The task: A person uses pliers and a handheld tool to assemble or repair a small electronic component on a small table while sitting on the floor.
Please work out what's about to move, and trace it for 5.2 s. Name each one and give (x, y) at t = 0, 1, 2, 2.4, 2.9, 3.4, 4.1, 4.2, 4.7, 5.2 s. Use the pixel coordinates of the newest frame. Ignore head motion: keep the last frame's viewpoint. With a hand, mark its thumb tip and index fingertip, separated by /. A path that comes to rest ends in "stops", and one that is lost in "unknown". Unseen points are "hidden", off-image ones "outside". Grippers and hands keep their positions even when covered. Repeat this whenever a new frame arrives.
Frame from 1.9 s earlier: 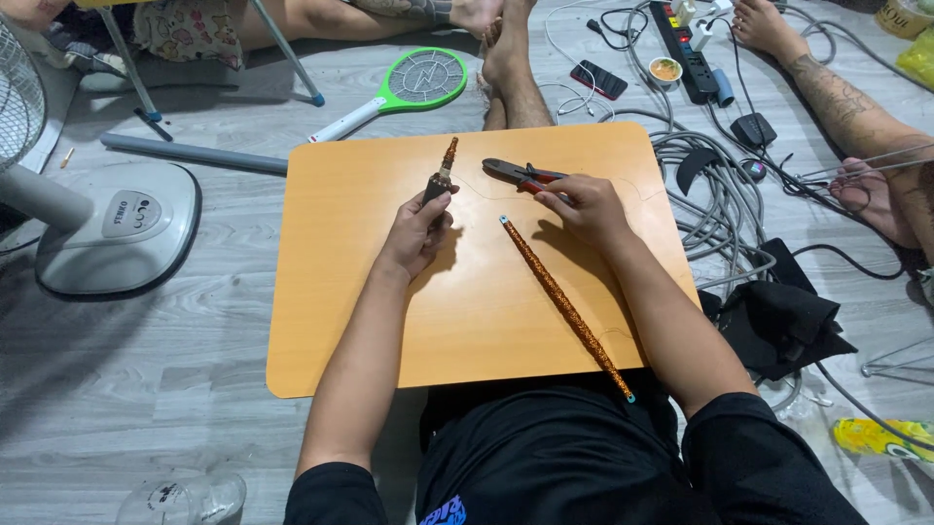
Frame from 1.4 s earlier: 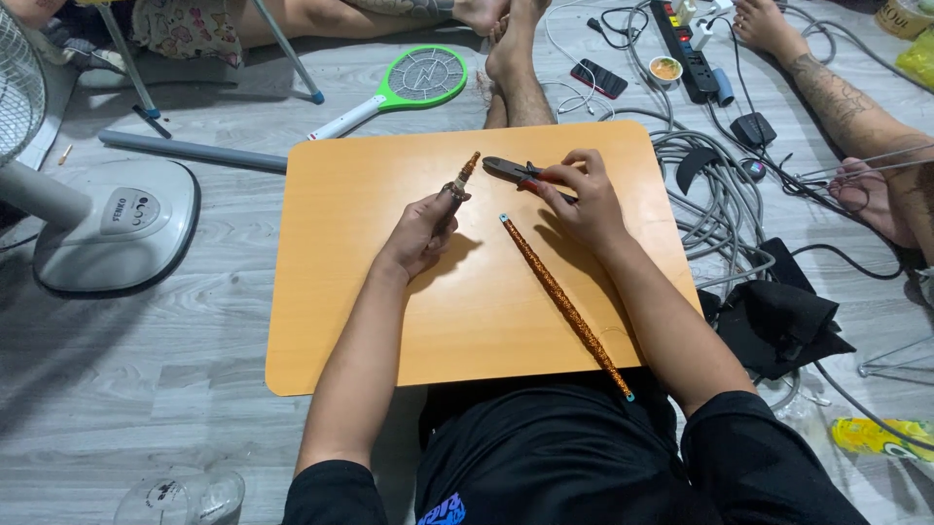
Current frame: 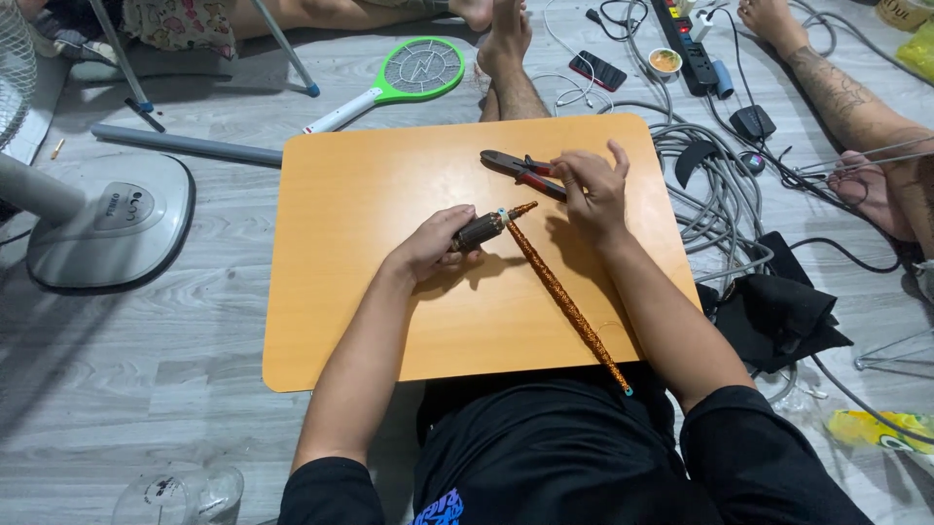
small dark motor armature with copper-wrapped shaft: (480, 230) (482, 228) (480, 230) (436, 194) (415, 182) (444, 188) (479, 209) (480, 208) (479, 201) (482, 198)
left hand: (471, 208)/(477, 224) (470, 199)/(473, 223) (477, 209)/(471, 227) (416, 170)/(425, 192) (396, 172)/(400, 188) (419, 172)/(431, 187) (455, 194)/(482, 194) (457, 196)/(484, 195) (461, 195)/(480, 186) (465, 195)/(478, 176)
right hand: (555, 162)/(550, 173) (534, 191)/(529, 186) (587, 146)/(584, 150) (605, 133)/(595, 151) (575, 155)/(573, 157) (535, 174)/(549, 142) (488, 238)/(490, 213) (489, 232)/(492, 218) stops

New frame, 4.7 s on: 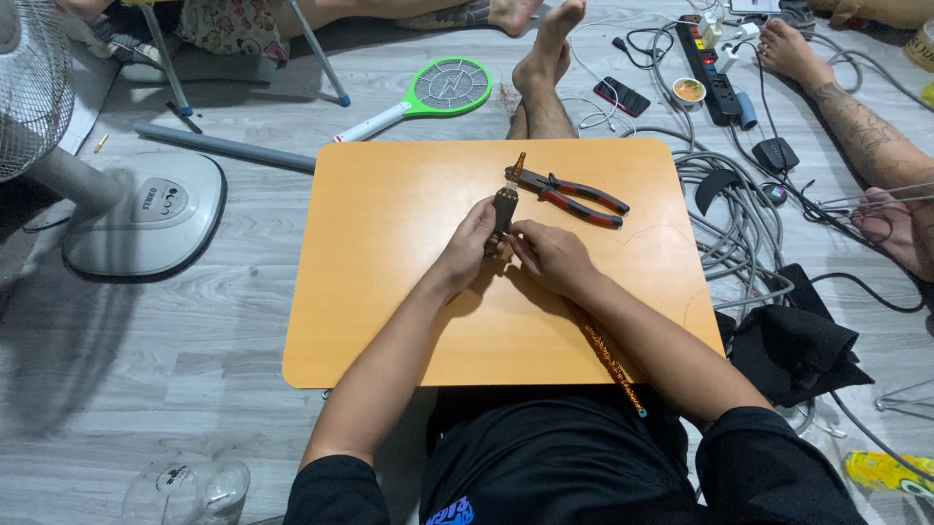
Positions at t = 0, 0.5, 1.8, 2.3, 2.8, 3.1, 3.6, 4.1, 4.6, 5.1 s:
small dark motor armature with copper-wrapped shaft: (504, 211) (507, 209) (503, 218) (512, 248) (521, 248) (530, 232) (520, 228) (517, 222) (519, 230) (524, 216)
left hand: (487, 204)/(505, 197) (491, 204)/(504, 187) (487, 206)/(505, 188) (504, 227)/(499, 231) (508, 223)/(507, 226) (515, 232)/(522, 222) (502, 213)/(521, 223) (510, 220)/(516, 241) (506, 214)/(517, 245) (512, 221)/(514, 215)
right hand: (512, 238)/(512, 230) (513, 238)/(513, 229) (509, 237)/(527, 221) (506, 270)/(499, 234) (507, 263)/(508, 239) (513, 247)/(538, 263) (512, 242)/(534, 250) (507, 242)/(523, 248) (510, 246)/(539, 259) (511, 231)/(542, 254)

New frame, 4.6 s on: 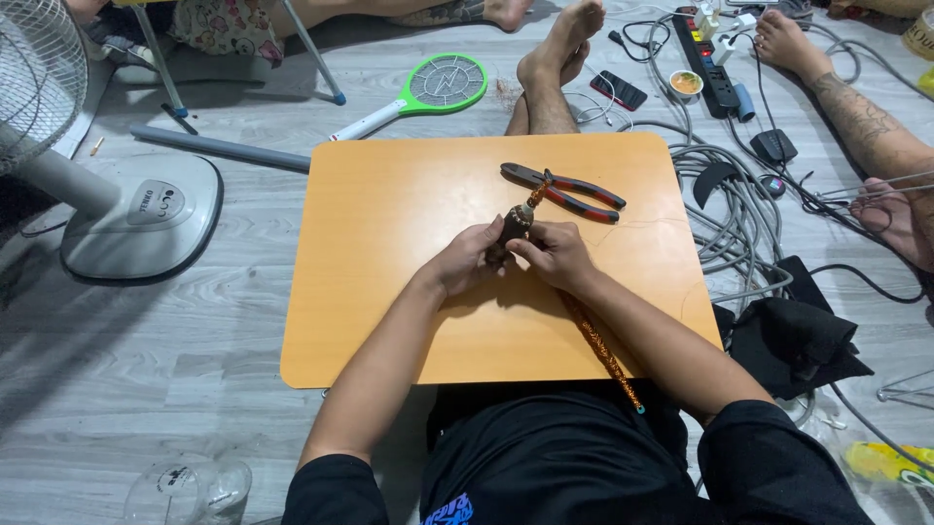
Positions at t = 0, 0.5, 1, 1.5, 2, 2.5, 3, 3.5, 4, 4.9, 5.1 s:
small dark motor armature with copper-wrapped shaft: (515, 227) (520, 214) (508, 203) (506, 216) (511, 234) (521, 212) (514, 209) stops
left hand: (501, 212)/(514, 242) (508, 219)/(510, 213) (499, 207)/(508, 212) (490, 210)/(509, 226) (497, 216)/(514, 249) (509, 219)/(517, 211) (498, 215)/(517, 221) (492, 204)/(515, 226) (505, 218)/(518, 228) (494, 208)/(512, 220) (493, 204)/(512, 223)
right hand: (506, 243)/(535, 256) (507, 228)/(538, 252) (516, 224)/(513, 224) (517, 228)/(520, 211) (507, 251)/(532, 266) (513, 225)/(529, 245) (515, 224)/(520, 223) (511, 234)/(513, 229) (519, 229)/(521, 222) stops

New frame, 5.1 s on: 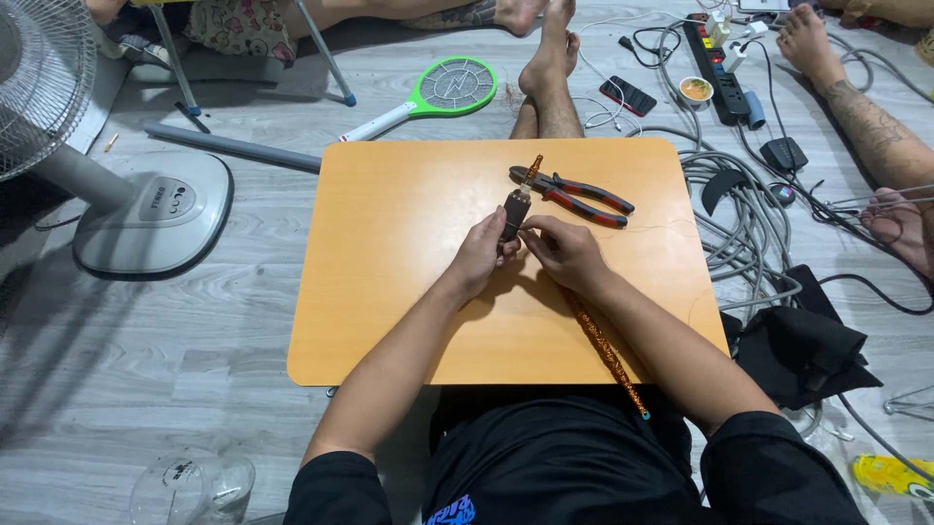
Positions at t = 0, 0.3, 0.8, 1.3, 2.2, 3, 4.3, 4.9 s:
left hand: (499, 205)/(518, 224) (499, 205)/(518, 231) (503, 205)/(520, 230) (513, 219)/(520, 229) (504, 206)/(515, 228) (496, 206)/(505, 216) (507, 210)/(519, 215) (505, 207)/(515, 221)

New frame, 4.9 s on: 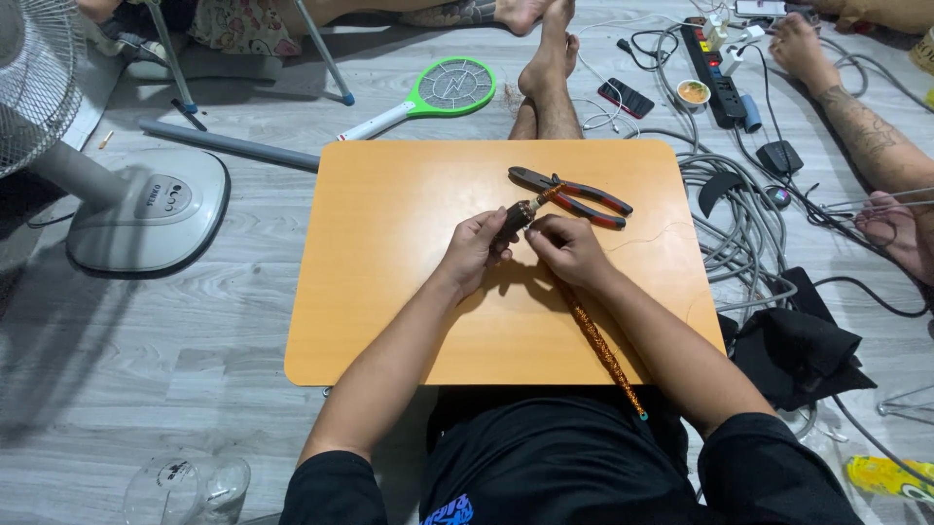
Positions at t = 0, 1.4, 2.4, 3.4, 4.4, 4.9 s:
small dark motor armature with copper-wrapped shaft: (517, 219) (481, 206) stops
left hand: (504, 207)/(514, 220) (464, 201)/(479, 213) stops
right hand: (528, 234)/(527, 239) outside/(792, 472) outside outside outside outside

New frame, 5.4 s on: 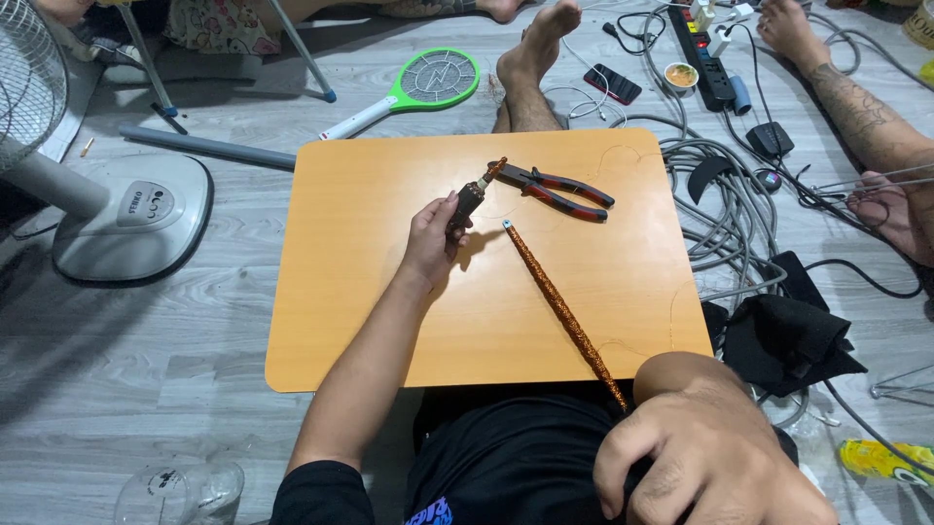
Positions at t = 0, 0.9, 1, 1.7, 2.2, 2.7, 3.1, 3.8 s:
right hand: outside (759, 524)/outside outside outside (742, 524)/outside (737, 524)/outside (717, 524)/outside outside

